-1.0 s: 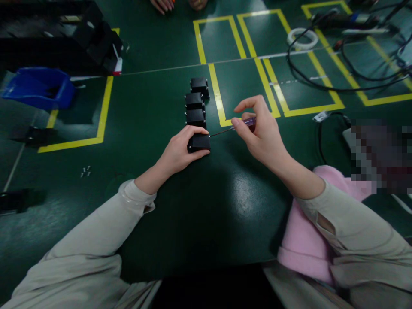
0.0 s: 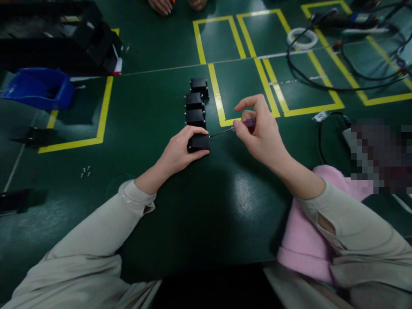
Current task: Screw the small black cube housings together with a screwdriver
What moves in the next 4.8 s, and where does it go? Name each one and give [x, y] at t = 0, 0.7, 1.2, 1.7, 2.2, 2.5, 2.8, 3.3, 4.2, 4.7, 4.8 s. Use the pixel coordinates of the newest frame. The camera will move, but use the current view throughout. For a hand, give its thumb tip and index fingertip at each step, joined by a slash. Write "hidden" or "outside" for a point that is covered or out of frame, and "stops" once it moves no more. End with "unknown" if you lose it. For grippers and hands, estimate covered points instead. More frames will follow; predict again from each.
right hand: [233, 122]/[237, 115] [233, 121]/[236, 114] [233, 121]/[236, 115] [234, 122]/[236, 115] [229, 122]/[240, 125] [228, 122]/[239, 128] [231, 121]/[237, 121] stops

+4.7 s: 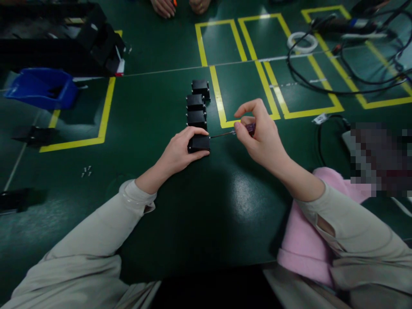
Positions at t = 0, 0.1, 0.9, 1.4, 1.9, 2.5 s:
left hand: [208, 152]/[207, 135] [207, 152]/[206, 135] [207, 154]/[205, 136] [203, 137]/[203, 130] [206, 138]/[204, 136] [208, 131]/[204, 131]

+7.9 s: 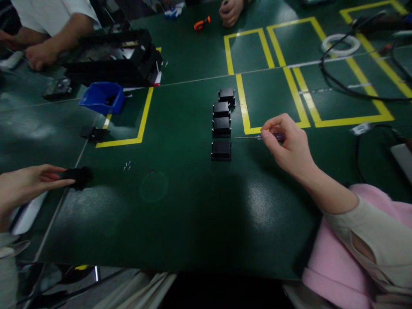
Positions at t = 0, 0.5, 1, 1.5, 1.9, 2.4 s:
purple-handled screwdriver: [260, 136] [260, 137] [260, 132] [261, 130] [260, 130] [266, 123]
right hand: [262, 134]/[265, 134] [261, 134]/[264, 134] [261, 130]/[266, 132] [263, 128]/[266, 132] [260, 130]/[261, 131] [267, 124]/[269, 120]

